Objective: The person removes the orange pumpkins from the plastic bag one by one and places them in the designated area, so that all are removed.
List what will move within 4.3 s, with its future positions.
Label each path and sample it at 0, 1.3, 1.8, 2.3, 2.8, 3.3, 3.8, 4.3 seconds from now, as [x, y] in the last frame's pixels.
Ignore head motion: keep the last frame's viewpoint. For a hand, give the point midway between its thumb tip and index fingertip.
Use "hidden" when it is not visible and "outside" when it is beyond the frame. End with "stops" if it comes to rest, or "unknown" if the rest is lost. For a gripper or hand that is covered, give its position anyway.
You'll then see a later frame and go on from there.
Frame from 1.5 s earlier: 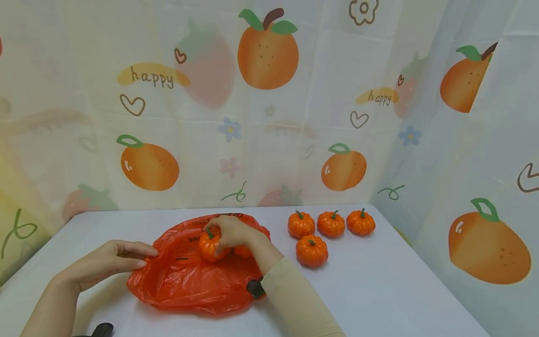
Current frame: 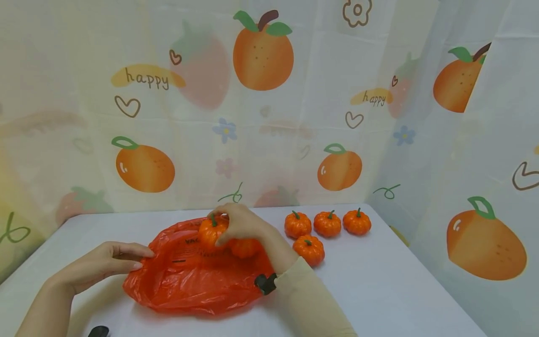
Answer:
small orange pumpkin: [214, 233] [232, 221] [244, 218] [256, 220] [267, 221] [283, 222] [301, 224] [325, 224]
right hand: [207, 231] [224, 219] [236, 217] [248, 218] [258, 219] [275, 219] [295, 220] [317, 223]

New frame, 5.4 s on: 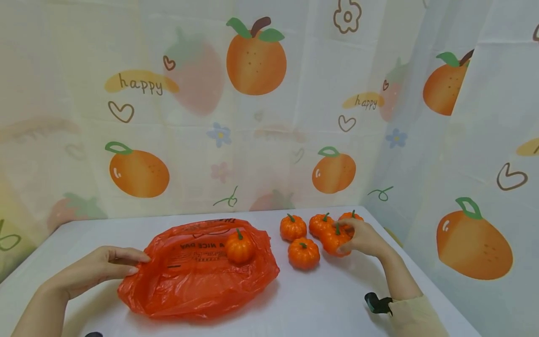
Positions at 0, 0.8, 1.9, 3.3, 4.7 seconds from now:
right hand: [330, 237] [330, 244] [331, 243] [300, 209] [248, 197]

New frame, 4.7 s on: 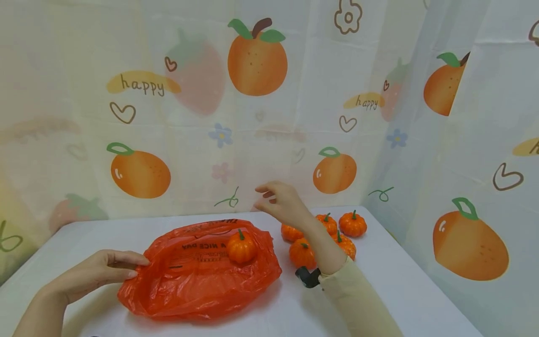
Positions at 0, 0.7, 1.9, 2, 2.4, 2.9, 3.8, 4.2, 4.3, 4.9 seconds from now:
right hand: [250, 197] [229, 204] [225, 226] [225, 227] [225, 230] [225, 236] [232, 243] [232, 244] [232, 243] [230, 238]

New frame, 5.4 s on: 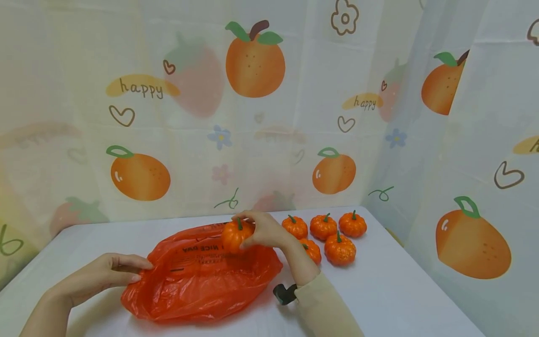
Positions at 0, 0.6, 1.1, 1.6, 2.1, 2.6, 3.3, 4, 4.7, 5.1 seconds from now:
small orange pumpkin: [238, 237] [244, 228] [258, 222] [277, 219] [298, 219] [314, 219] [341, 217] [364, 224] [369, 237] [370, 242]
right hand: [231, 233] [237, 226] [251, 220] [269, 218] [289, 216] [306, 216] [334, 214] [356, 220] [363, 233] [363, 238]

